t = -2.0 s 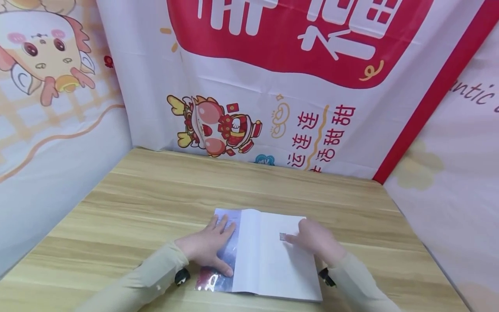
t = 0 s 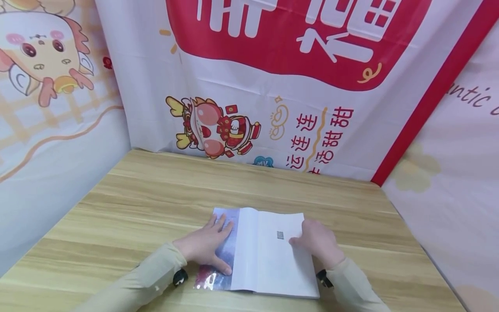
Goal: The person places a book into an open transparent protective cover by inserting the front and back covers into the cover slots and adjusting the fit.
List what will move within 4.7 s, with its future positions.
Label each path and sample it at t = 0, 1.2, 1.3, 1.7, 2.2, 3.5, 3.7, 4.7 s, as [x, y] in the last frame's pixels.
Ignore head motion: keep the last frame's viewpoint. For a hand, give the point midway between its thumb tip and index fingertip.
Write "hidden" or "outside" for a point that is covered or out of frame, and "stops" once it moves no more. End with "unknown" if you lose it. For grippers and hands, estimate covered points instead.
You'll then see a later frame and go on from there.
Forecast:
right hand: [293, 239] [295, 225] [292, 224] [279, 233] [272, 238] [276, 239] [276, 242] [286, 224]

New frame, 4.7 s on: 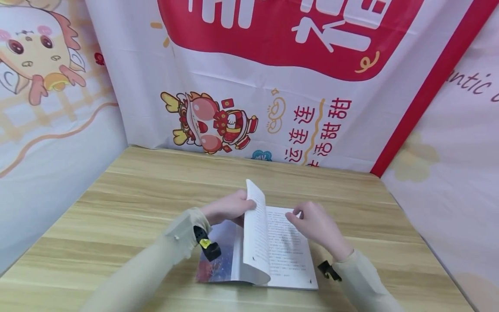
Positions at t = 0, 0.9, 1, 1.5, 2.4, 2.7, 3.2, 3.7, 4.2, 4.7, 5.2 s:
paperback book with blue-purple cover: [256, 245] [251, 242] [251, 242] [248, 241] [248, 242] [247, 241] [247, 240] [247, 240] [249, 240] [247, 239] [245, 239]
left hand: [254, 209] [227, 211] [223, 211] [214, 218] [212, 220] [212, 221] [213, 221] [213, 220] [215, 219] [220, 207] [229, 196]
right hand: [284, 218] [290, 225] [290, 225] [288, 226] [287, 223] [289, 219] [285, 222] [283, 221] [283, 214] [270, 216] [245, 222]

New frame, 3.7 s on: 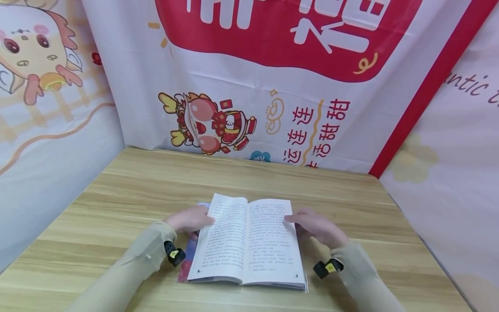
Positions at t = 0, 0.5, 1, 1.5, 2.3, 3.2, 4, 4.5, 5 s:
left hand: [211, 222] [213, 220] [218, 208] [227, 197] [228, 202] [225, 198] [210, 202] [206, 207] [210, 211]
right hand: [281, 222] [282, 215] [268, 218] [243, 224] [267, 207] [229, 234] [280, 220] [280, 207] [277, 206]

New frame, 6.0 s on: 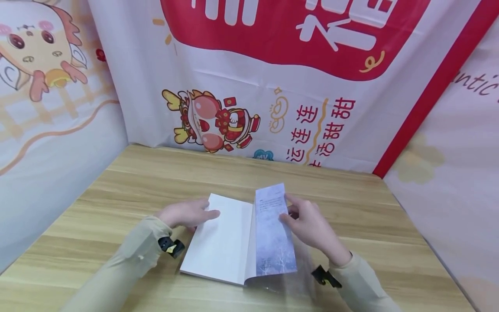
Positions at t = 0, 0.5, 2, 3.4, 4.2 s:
left hand: [210, 209] [210, 216] [238, 205] [247, 225] [247, 225]
right hand: [278, 205] [277, 206] [269, 225] [265, 227] [266, 229]

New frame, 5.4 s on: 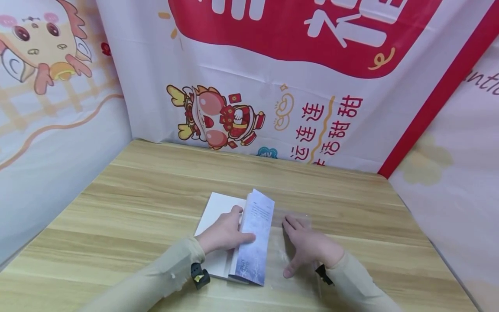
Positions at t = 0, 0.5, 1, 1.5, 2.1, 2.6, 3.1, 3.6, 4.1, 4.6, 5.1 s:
left hand: [245, 224] [255, 221] [256, 224] [256, 224] [258, 226] [256, 224] [256, 226] [259, 225] [258, 224] [258, 223] [262, 214]

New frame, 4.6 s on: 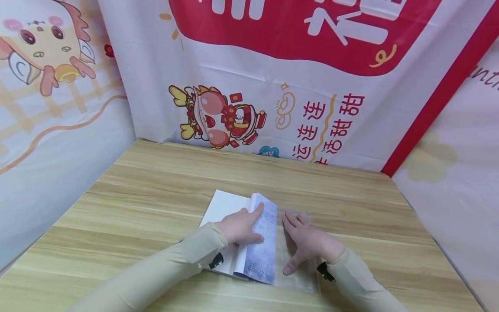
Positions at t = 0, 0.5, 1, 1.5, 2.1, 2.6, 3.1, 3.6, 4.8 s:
left hand: [259, 221] [263, 212] [257, 226] [258, 231] [260, 230] stops

